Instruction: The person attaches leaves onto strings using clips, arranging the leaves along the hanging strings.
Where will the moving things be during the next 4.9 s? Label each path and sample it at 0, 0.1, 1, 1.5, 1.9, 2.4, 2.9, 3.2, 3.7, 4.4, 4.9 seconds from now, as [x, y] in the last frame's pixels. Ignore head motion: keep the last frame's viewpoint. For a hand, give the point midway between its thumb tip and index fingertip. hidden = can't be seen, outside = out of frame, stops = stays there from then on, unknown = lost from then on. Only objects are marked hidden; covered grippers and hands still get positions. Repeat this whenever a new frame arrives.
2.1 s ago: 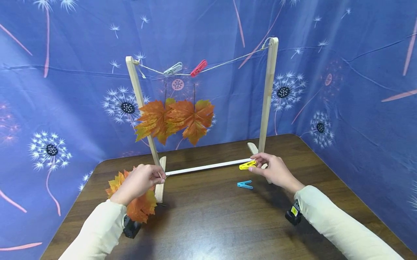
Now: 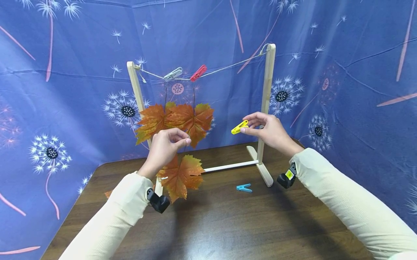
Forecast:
yellow clothespin: [240, 128] [240, 127] [240, 110] [239, 94] [236, 78] [231, 63] [227, 63] [228, 63] [226, 64] [225, 69] [225, 71]
orange maple leaf: [180, 176] [182, 175] [199, 160] [209, 147] [215, 139] [223, 122] [226, 117] stops
left hand: [193, 141] [193, 140] [212, 125] [220, 109] [223, 97] [226, 82] [225, 78] [224, 77] [224, 76] [224, 77] [224, 80]
right hand: [247, 125] [247, 124] [248, 108] [246, 90] [245, 74] [240, 57] [235, 56] [236, 57] [234, 57] [233, 62] [233, 63]

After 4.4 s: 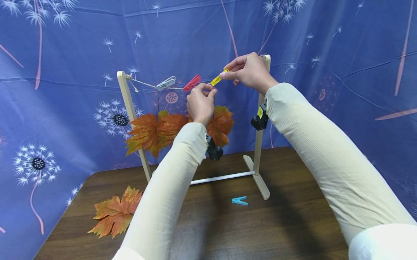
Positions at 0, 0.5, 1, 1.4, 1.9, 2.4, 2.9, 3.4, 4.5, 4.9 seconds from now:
orange maple leaf: [218, 125] [217, 126] [209, 126] stops
left hand: [219, 86] [218, 89] [217, 95] [213, 99] [202, 111] [188, 132] [174, 149] [155, 165] [148, 200] [145, 209]
right hand: [227, 72] [227, 72] [233, 68] [237, 73] [241, 92] [239, 112] [239, 131] [245, 146] [244, 177] [245, 185]

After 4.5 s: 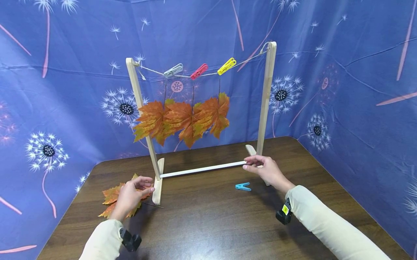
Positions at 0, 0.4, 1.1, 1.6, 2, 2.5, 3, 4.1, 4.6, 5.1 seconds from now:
blue clothespin: [243, 187] [243, 187] [243, 186] [243, 186] [243, 186] [243, 184] [243, 178] [240, 165] [240, 157] [241, 146]
orange maple leaf: [121, 198] [121, 198] [121, 198] [127, 195] [128, 194] [128, 194] [126, 195] [148, 207] [160, 201] [171, 195]
left hand: [155, 187] [153, 196] [153, 205] [152, 209] [153, 210] [151, 206] [154, 197] [168, 179] [178, 172] [185, 165]
right hand: [249, 165] [249, 173] [249, 185] [249, 188] [248, 190] [248, 189] [248, 181] [246, 165] [246, 156] [246, 145]

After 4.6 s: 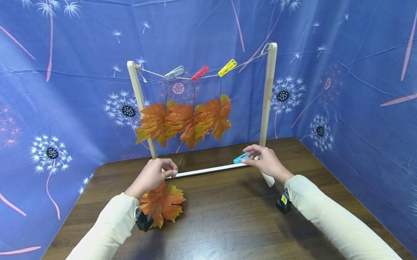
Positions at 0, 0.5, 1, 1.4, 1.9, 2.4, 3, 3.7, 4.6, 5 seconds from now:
blue clothespin: [242, 158] [242, 148] [245, 138] [249, 126] [253, 113] [260, 97] [264, 74] [260, 57] [254, 55] [252, 58]
orange maple leaf: [161, 203] [172, 197] [182, 183] [194, 173] [208, 162] [221, 147] [233, 134] [242, 117] [244, 114] [244, 113]
left hand: [179, 174] [187, 167] [195, 153] [207, 144] [221, 131] [233, 117] [245, 99] [250, 78] [247, 67] [248, 66]
right hand: [247, 157] [248, 147] [251, 136] [256, 124] [261, 110] [269, 93] [273, 69] [268, 50] [260, 49] [260, 51]

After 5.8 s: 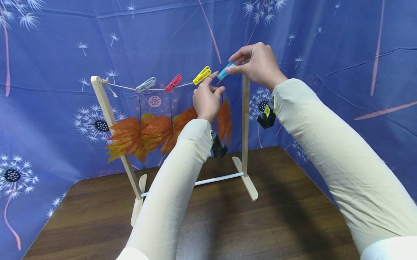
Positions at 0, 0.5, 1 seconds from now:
left hand: [225, 76] [226, 84] [218, 94]
right hand: [232, 65] [233, 62] [242, 73]

